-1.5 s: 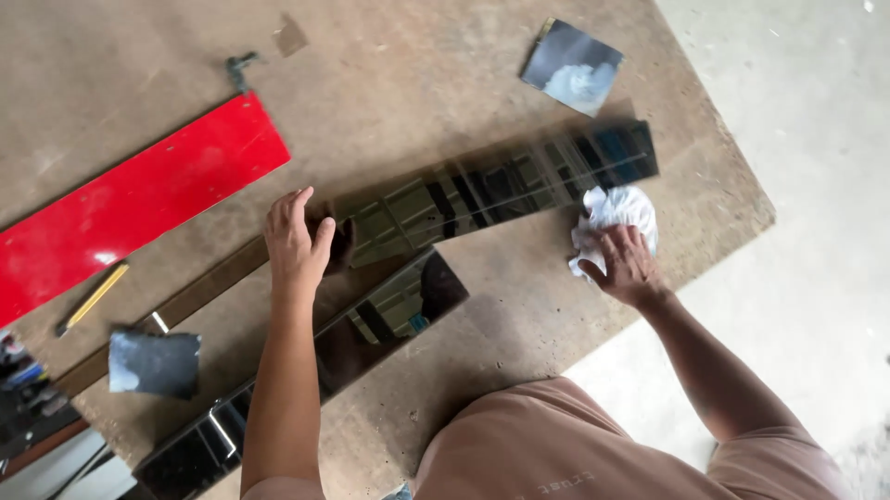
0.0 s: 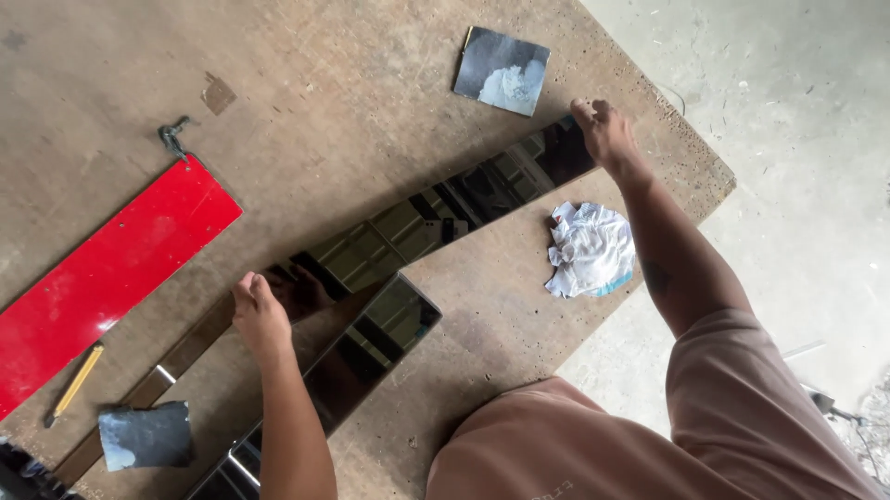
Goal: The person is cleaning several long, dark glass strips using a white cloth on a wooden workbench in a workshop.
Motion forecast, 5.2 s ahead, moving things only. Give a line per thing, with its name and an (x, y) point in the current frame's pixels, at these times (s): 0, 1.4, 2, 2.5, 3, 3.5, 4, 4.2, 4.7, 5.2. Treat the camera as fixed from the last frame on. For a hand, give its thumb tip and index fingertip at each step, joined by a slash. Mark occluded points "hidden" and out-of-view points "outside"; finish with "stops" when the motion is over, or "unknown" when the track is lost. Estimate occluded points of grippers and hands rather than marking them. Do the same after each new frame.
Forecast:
long tinted glass strip: (421, 225) (444, 222) stops
long tinted glass strip: (317, 393) (323, 391) (343, 357) (340, 361) (339, 373) (355, 381) (400, 459) (419, 456) (418, 418) (426, 425)
left hand: (254, 276)/(254, 275) outside outside outside outside outside outside outside outside outside
right hand: (563, 106)/(580, 110) (399, 374)/(358, 317) (368, 419)/(296, 410) (365, 424)/(288, 416) (359, 460)/(268, 450) (376, 482)/(284, 452) outside/(379, 471) (485, 483)/(400, 455) (504, 376)/(496, 311) (592, 277)/(606, 245)

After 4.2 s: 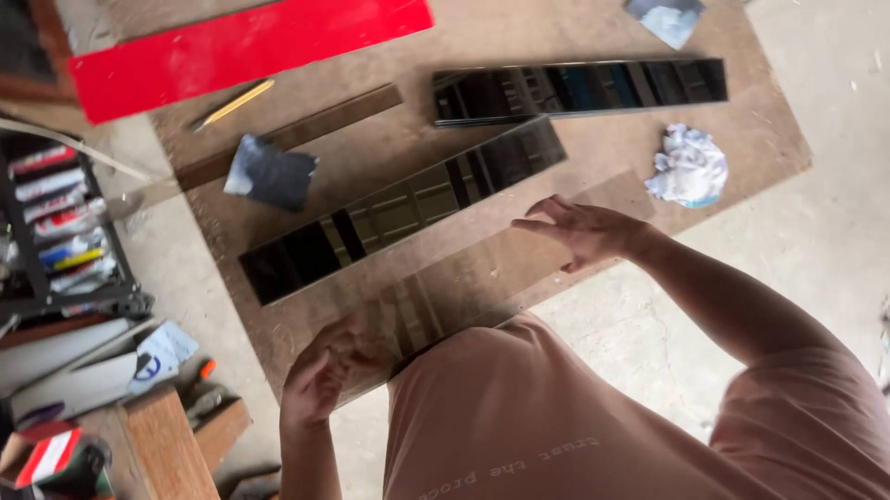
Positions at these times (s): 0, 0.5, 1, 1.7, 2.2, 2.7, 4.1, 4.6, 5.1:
long tinted glass strip: (487, 282) (499, 268) (504, 274) (508, 276) (512, 270) (514, 272) (492, 276) (496, 275) (496, 284)
crumpled white cloth: (687, 167) (687, 167) (681, 164) (519, 257) (493, 280) (539, 256) (404, 361) (543, 227) (598, 201)
left hand: (324, 351)/(354, 318) (366, 360)/(373, 334) (329, 361)/(380, 342) (331, 359)/(391, 336) (332, 354)/(388, 332) (336, 354)/(390, 338) (305, 360)/(362, 321) (345, 346)/(370, 339) (352, 348)/(381, 344)
right hand: (570, 279)/(513, 221) (618, 188)/(625, 138) (676, 186)/(692, 167) (527, 269)/(518, 249) (482, 302)/(473, 273) (496, 288)/(524, 243) (409, 453)/(358, 373) (519, 245)/(523, 219) (580, 202)/(591, 184)

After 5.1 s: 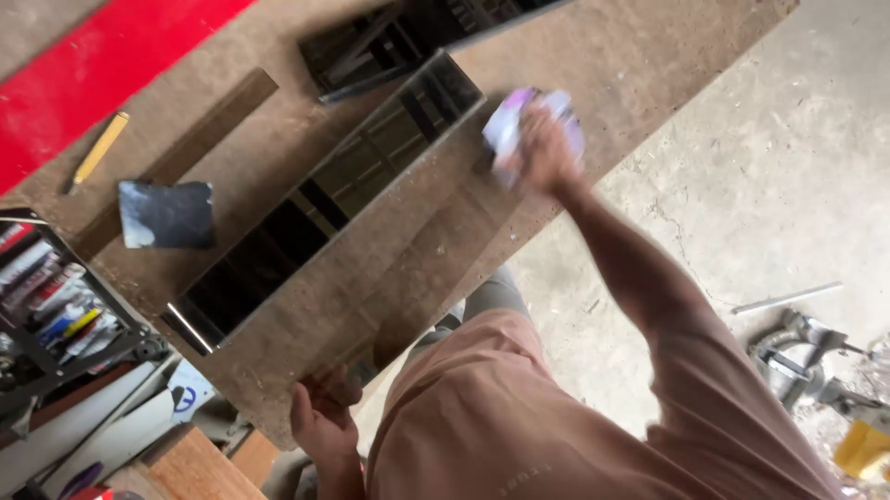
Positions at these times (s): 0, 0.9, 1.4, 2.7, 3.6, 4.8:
long tinted glass strip: (438, 264) (435, 254) (441, 256) (428, 258) (412, 295) (434, 349)
crumpled white cloth: (533, 135) (527, 147) (558, 134) (481, 192) (401, 351) (413, 339)
left hand: (293, 381)/(326, 365) (279, 380)/(313, 365) (280, 388)/(313, 372) (271, 395)/(304, 364) (265, 412)/(329, 366) (321, 437)/(362, 428)
right hand: (514, 140)/(519, 116) (491, 164)/(517, 107) (506, 146)/(553, 113) (447, 260)/(450, 200) (409, 369)/(373, 367) (416, 332)/(379, 363)

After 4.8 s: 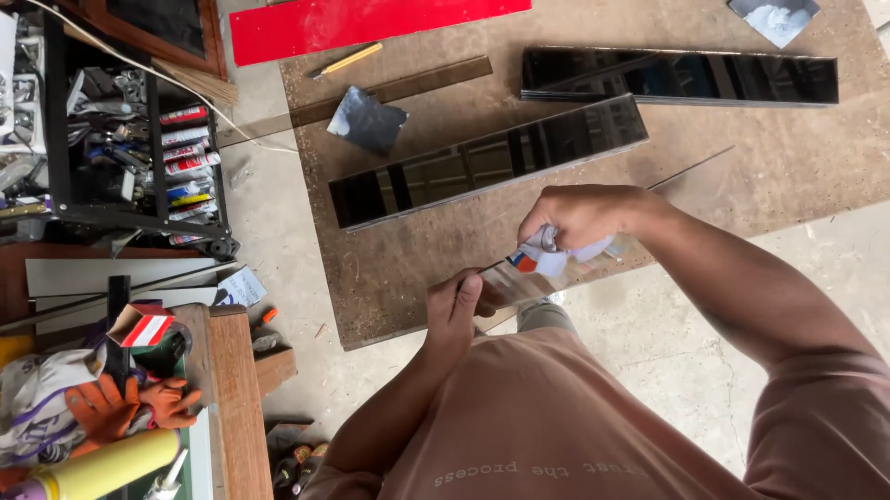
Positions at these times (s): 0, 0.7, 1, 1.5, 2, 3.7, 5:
long tinted glass strip: (601, 239) (586, 226) (577, 230) (578, 228) (575, 230) (566, 230) (566, 233)
crumpled white cloth: (559, 250) (539, 245) (509, 255) (513, 261) (568, 241) (662, 201) (579, 225)
left hand: (473, 274)/(497, 291) (424, 241)/(471, 248) (413, 251)/(455, 238) (426, 249)/(449, 261) (428, 253)/(454, 262) (413, 243)/(435, 255) (408, 237)/(435, 252)
right hand: (563, 246)/(520, 259) (503, 262)/(508, 231) (470, 299)/(469, 254) (504, 300)/(496, 250) (561, 246)/(565, 216) (637, 207)/(667, 188) (563, 237)/(584, 200)

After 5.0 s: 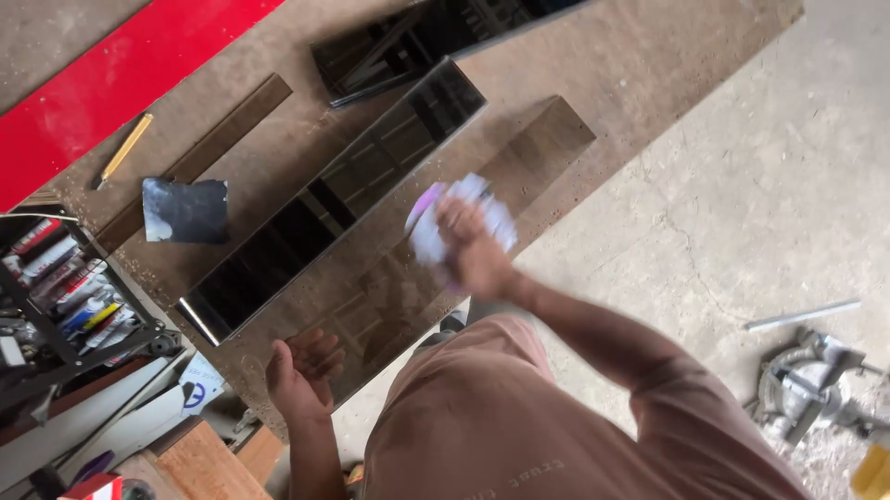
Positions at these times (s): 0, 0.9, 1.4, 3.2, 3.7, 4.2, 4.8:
long tinted glass strip: (445, 247) (431, 263) (438, 261) (511, 224) (523, 285) (478, 82) outside
crumpled white cloth: (460, 224) (381, 309) (366, 342) (622, 96) stops
left hand: (274, 346)/(318, 335) (239, 380)/(299, 342) (265, 374)/(325, 347) unknown
right hand: (447, 248)/(451, 200) (366, 379)/(330, 336) (364, 420)/(315, 387) (625, 80)/(575, 170) (625, 152)/(584, 170) (682, 81)/(642, 51) outside

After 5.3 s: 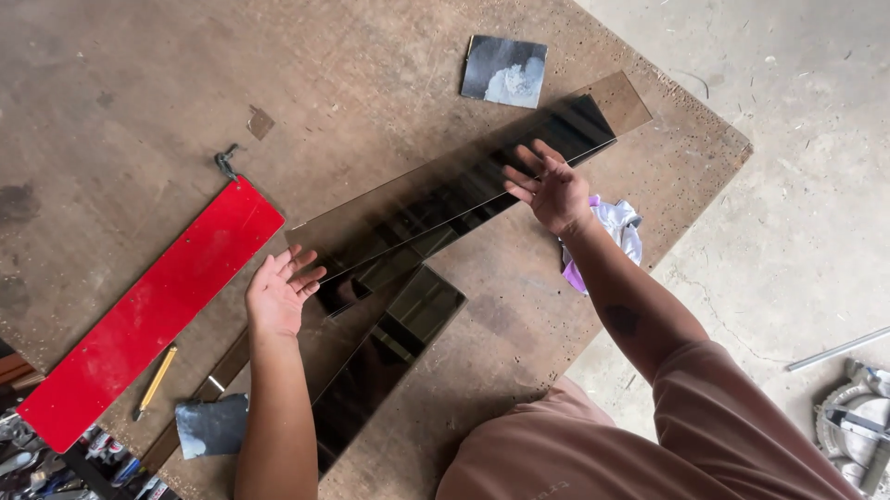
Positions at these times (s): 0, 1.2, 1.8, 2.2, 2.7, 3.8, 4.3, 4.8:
long tinted glass strip: (470, 183) (451, 217) (468, 202) (461, 203) (448, 209) (449, 224) stops
stack of dark glass strips: (355, 382) (355, 382) (355, 382) (355, 382) (355, 382) (364, 389) (350, 405) (342, 412)
left hand: (269, 258)/(297, 246) (277, 299)/(270, 285) (365, 308)/(355, 235) (361, 307)/(356, 241) (288, 258)/(287, 261) (245, 493)/(238, 490) outside outside
right hand: (547, 159)/(535, 141) (524, 203)/(522, 173) (513, 225)/(441, 173) (506, 224)/(435, 179) (582, 76)/(594, 82) (429, 283)/(448, 264) (417, 274)/(446, 273) (418, 267)/(458, 269)

